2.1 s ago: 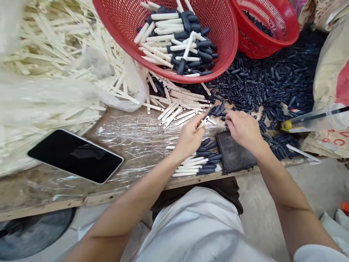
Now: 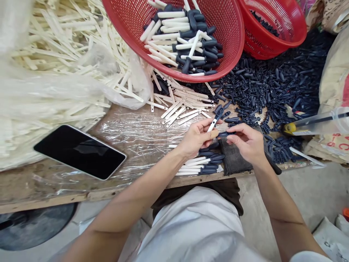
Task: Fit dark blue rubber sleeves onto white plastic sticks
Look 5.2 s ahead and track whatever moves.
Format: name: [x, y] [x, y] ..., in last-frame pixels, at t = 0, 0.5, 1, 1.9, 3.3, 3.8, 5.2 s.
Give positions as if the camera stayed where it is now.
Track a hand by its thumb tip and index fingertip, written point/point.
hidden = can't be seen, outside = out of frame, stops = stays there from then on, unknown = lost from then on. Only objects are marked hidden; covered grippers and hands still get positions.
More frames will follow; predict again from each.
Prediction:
small yellow-headed hammer with black handle: [258, 151] [258, 151] [258, 151] [264, 158] [264, 164] [265, 151] hidden
white plastic stick: [211, 127] [212, 141] [216, 142] [216, 144] [216, 146] [193, 157] hidden
dark blue rubber sleeve: [223, 135] [225, 136] [231, 138] [228, 142] [227, 143] [209, 146] hidden
left hand: [223, 134]/[223, 123] [226, 141]/[227, 129] [226, 142]/[228, 138] [216, 144]/[212, 147] [218, 146]/[214, 148] [207, 148]/[205, 150] [203, 115]/[201, 117]
right hand: [226, 136]/[227, 132] [231, 137]/[232, 136] [233, 142]/[237, 130] [253, 147]/[250, 141] [247, 153]/[244, 142] [233, 129]/[230, 128] [206, 104]/[204, 106]

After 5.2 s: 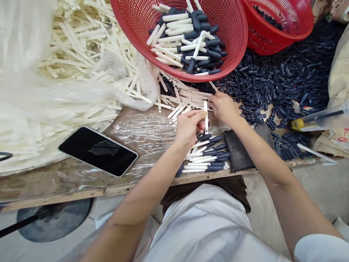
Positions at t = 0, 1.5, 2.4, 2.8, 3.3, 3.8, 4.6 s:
white plastic stick: [206, 116] [217, 125] [222, 127] [222, 127] [222, 126] [232, 133] [216, 125]
left hand: [209, 113]/[207, 115] [220, 120]/[220, 121] [224, 125]/[225, 123] [224, 127]/[226, 125] [225, 125]/[226, 126] [226, 129]/[227, 134] [220, 127]/[222, 123]
right hand: [211, 102]/[209, 105] [221, 128]/[218, 121] [224, 132]/[219, 125] [223, 132]/[222, 123] [224, 135]/[219, 125] [242, 138]/[236, 134] [235, 110]/[232, 109]

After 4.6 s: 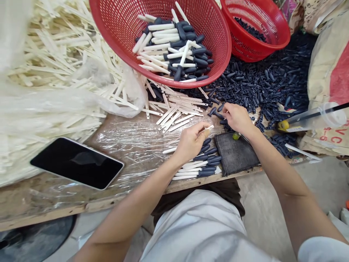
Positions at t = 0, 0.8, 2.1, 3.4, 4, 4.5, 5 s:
small yellow-headed hammer with black handle: [255, 149] [255, 149] [255, 149] [255, 149] [262, 161] [260, 162] [260, 165]
white plastic stick: [205, 130] [205, 134] [211, 137] [216, 153] [212, 147] stops
dark blue rubber sleeve: [220, 115] [213, 131] [223, 131] [230, 152] [224, 143] [223, 144] [222, 146]
left hand: [208, 131]/[211, 128] [212, 133]/[211, 122] [219, 140]/[219, 140] [223, 154]/[224, 151] [212, 149]/[209, 151] stops
right hand: [224, 114]/[221, 113] [219, 132]/[218, 135] [259, 125]/[257, 125] [230, 152]/[231, 151] [249, 151]/[244, 144] [242, 154]/[237, 142] [239, 156]/[235, 144]

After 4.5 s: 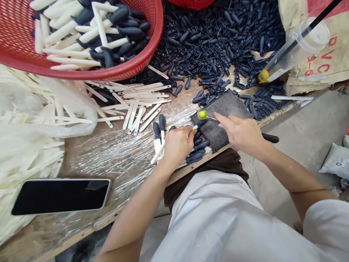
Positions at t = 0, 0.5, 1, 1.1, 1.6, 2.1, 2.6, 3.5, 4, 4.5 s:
small yellow-headed hammer with black handle: [239, 127] [239, 130] [246, 118] [240, 116] [236, 116] stops
white plastic stick: [193, 130] [192, 130] [192, 131] [187, 133] [171, 143] hidden hidden hidden hidden hidden
dark blue rubber sleeve: [202, 122] [202, 124] [204, 125] [203, 130] [177, 131] [177, 131] hidden hidden hidden hidden
white plastic stick: hidden hidden hidden hidden hidden [129, 106] [165, 116] [171, 115] [182, 117] [199, 129]
left hand: [194, 130]/[194, 134] [194, 131]/[194, 134] [192, 131]/[193, 133] [185, 134]/[189, 136] [167, 134]/[179, 135] [126, 95]/[132, 104] [164, 107]/[166, 108] [169, 110]/[174, 111] [181, 118]/[187, 118] [194, 130]/[199, 131]
right hand: [222, 125]/[215, 114] [220, 129]/[214, 117] [232, 112]/[230, 103] [227, 110]/[224, 103] [170, 98]/[168, 98] [160, 97]/[158, 99] [172, 106]/[166, 104] [177, 115]/[172, 115] [196, 118]/[188, 121] [204, 129]/[204, 131]

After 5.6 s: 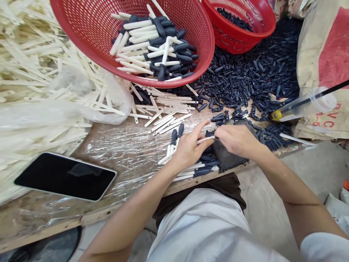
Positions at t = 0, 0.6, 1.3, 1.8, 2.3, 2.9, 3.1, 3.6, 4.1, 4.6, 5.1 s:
small yellow-headed hammer with black handle: [250, 144] [250, 144] [250, 144] [250, 144] [250, 144] [250, 144] [250, 144] [250, 142] [259, 151] [256, 156] [256, 158]
dark blue rubber sleeve: [211, 133] [217, 137] [216, 135] [217, 134] [216, 135] [215, 136] [218, 138] [217, 141] stops
left hand: [211, 140]/[210, 124] [214, 143]/[217, 137] [212, 144]/[215, 125] [210, 139]/[212, 137] unknown
right hand: [220, 134]/[218, 139] [226, 139]/[222, 141] [225, 137]/[221, 141] [220, 129]/[218, 131] [215, 121]/[210, 120] [221, 137]/[220, 137] [219, 141]/[218, 135] [241, 138]/[240, 134] [243, 141]/[240, 135] [235, 148]/[231, 137] [233, 150]/[229, 139]

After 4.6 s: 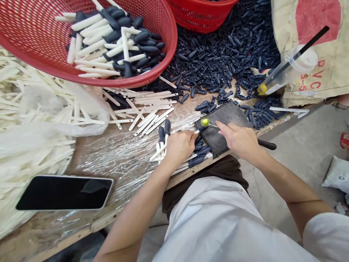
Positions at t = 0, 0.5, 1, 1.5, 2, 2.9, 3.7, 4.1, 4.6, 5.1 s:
small yellow-headed hammer with black handle: [239, 134] [238, 135] [238, 125] [232, 125] stops
white plastic stick: [194, 133] [194, 134] [189, 134] [176, 147] hidden hidden hidden hidden hidden hidden
dark blue rubber sleeve: [203, 127] [204, 129] [203, 132] [194, 141] hidden hidden hidden hidden hidden hidden
white plastic stick: hidden hidden hidden hidden [166, 129] [170, 117] [178, 120] [195, 125] [198, 124] [182, 119]
left hand: [195, 135]/[194, 141] [195, 135]/[194, 142] [190, 136]/[189, 140] [180, 139]/[180, 145] [166, 110]/[164, 116] [167, 112]/[169, 113] [177, 116]/[179, 118] [186, 126]/[191, 135] [194, 130]/[199, 131] [185, 121]/[186, 121]
right hand: [221, 131]/[217, 122] [220, 133]/[215, 124] [227, 119]/[224, 114] [172, 111]/[171, 112] [168, 114]/[161, 122] [178, 117]/[176, 117] [187, 127]/[180, 121] [207, 125]/[200, 123] [205, 114]/[208, 119] [207, 101]/[207, 99]

